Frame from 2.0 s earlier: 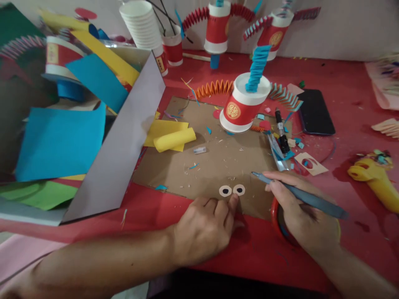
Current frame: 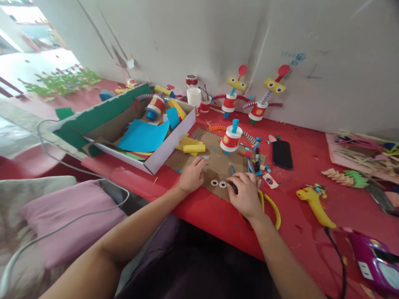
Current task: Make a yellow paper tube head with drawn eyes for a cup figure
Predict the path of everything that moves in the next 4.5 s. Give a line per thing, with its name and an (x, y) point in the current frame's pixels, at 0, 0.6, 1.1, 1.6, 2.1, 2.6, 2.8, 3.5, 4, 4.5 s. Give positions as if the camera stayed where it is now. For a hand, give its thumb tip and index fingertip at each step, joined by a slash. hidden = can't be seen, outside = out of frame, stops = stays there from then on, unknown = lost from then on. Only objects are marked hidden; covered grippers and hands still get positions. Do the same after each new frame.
yellow paper tube: (194, 149) (194, 149) (195, 148) (222, 159) (228, 158) stops
yellow hot glue gun: (314, 203) (314, 203) (314, 203) (314, 203) (314, 203) (308, 195) (308, 194) (280, 191) (258, 192) (255, 189)
left hand: (199, 171)/(208, 166) (196, 167)/(201, 161) (190, 155)/(192, 145) (218, 162)/(221, 156) (227, 158)/(230, 153) (224, 152)/(225, 154) (223, 152)/(226, 155) (222, 157)/(226, 153) stops
right hand: (228, 183)/(226, 182) (225, 183)/(224, 185) (228, 179)/(227, 182) (225, 181)/(222, 182) (232, 175)/(228, 173) (312, 202)/(319, 196) (307, 201)/(315, 197) (260, 188)/(258, 186) (244, 192)/(241, 190) (242, 190)/(240, 197)

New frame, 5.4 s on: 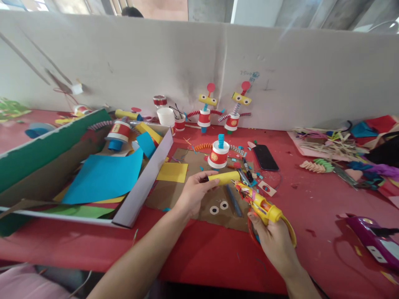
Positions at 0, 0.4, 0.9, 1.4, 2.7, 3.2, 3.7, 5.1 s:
yellow hot glue gun: (262, 206) (264, 206) (269, 209) (260, 210) (254, 209) stops
right hand: (249, 211)/(248, 212) (251, 211)/(250, 211) (256, 214)/(253, 216) (247, 216)/(245, 214) (242, 216)/(243, 217) (240, 218)/(240, 215) (241, 217)/(242, 215) (242, 215)/(244, 212)

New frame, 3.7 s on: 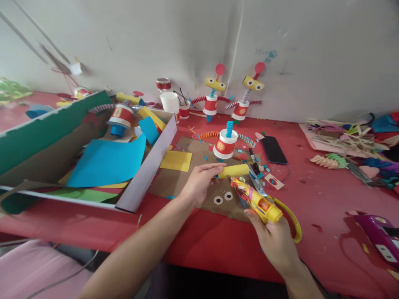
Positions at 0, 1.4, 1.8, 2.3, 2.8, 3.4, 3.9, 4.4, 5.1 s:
round paper eye: (228, 196) (228, 196) (228, 196) (228, 196) (228, 198) (243, 176) (242, 177) (243, 176) (241, 171)
yellow paper tube: (233, 170) (233, 170) (232, 169) (228, 168) (224, 166) (231, 175) (232, 175) (232, 174) (230, 171)
yellow hot glue gun: (260, 202) (261, 201) (286, 199) (310, 202) stops
left hand: (224, 167)/(228, 165) (223, 166)/(227, 165) (222, 165)/(225, 165) (217, 163)/(222, 164) (216, 160)/(220, 162) (224, 168)/(228, 170) (225, 168)/(229, 170) (224, 168)/(228, 169) (220, 164)/(225, 165)
right hand: (247, 209)/(247, 206) (248, 207)/(250, 203) (277, 204)/(279, 204) (267, 197)/(260, 190) (233, 196)/(232, 200) (247, 177)/(245, 178) (245, 177)/(244, 178) (247, 178)/(241, 176) (250, 173)/(245, 172)

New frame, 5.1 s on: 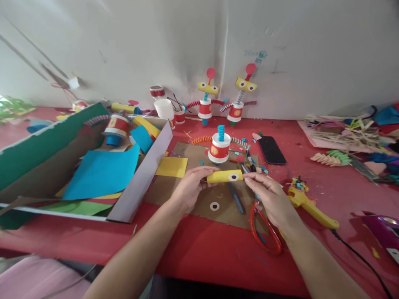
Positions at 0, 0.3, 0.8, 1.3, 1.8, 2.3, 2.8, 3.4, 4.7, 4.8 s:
round paper eye: (234, 177) (238, 178) (250, 169) (245, 172) (237, 179) (235, 180) (239, 176) (233, 179) (239, 181) (239, 181)
round paper eye: (214, 206) (214, 206) (216, 205) (216, 192) (216, 178) (219, 181) (221, 175) (216, 178) (221, 180) (221, 180)
yellow paper tube: (224, 176) (229, 176) (240, 168) (236, 171) (229, 177) (229, 179) (230, 174) (225, 176) (229, 179) (229, 179)
left hand: (213, 169)/(219, 171) (208, 163)/(216, 166) (213, 208)/(220, 206) (212, 188)/(221, 191) (214, 177)/(218, 176) (216, 179)/(217, 178) (213, 167)/(211, 166) (221, 176)/(213, 164) (224, 177)/(217, 166) (222, 175)/(216, 167)
right hand: (245, 178)/(240, 176) (246, 178)/(242, 181) (256, 173)/(255, 174) (252, 174)/(250, 177) (243, 180)/(240, 183) (242, 180)/(240, 183) (246, 178)/(243, 178) (239, 182)/(237, 183) (239, 180)/(240, 187) (239, 180)/(240, 187)

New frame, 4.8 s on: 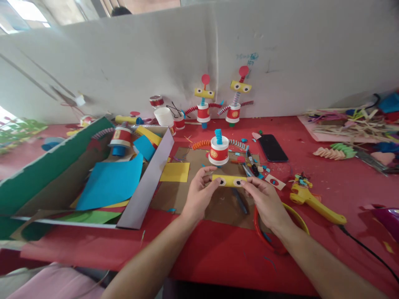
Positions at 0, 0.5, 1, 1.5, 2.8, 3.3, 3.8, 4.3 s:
round paper eye: (238, 183) (239, 183) (239, 183) (242, 180) hidden (233, 179) (229, 170) hidden
round paper eye: (222, 182) (224, 183) (223, 182) (225, 177) hidden (217, 181) (212, 176) hidden
yellow paper tube: (229, 181) (231, 180) (230, 180) (234, 178) (224, 173) (224, 181) (221, 177) (227, 177)
yellow hot glue gun: (313, 203) (313, 203) (313, 203) (313, 203) (322, 194) (321, 213) (296, 209) (266, 211)
left hand: (222, 177)/(217, 169) (225, 179)/(218, 169) (226, 179)/(217, 169) (219, 173)/(219, 168) (214, 174)/(217, 173) (221, 190)/(220, 179) (217, 181)/(217, 173) (219, 182)/(222, 174)
right hand: (239, 181)/(241, 188) (239, 181)/(240, 184) (240, 181)/(240, 186) (244, 179)/(247, 186) (314, 204)/(316, 201) (293, 213)/(291, 213) (279, 217)/(273, 217) (253, 218)/(256, 215)

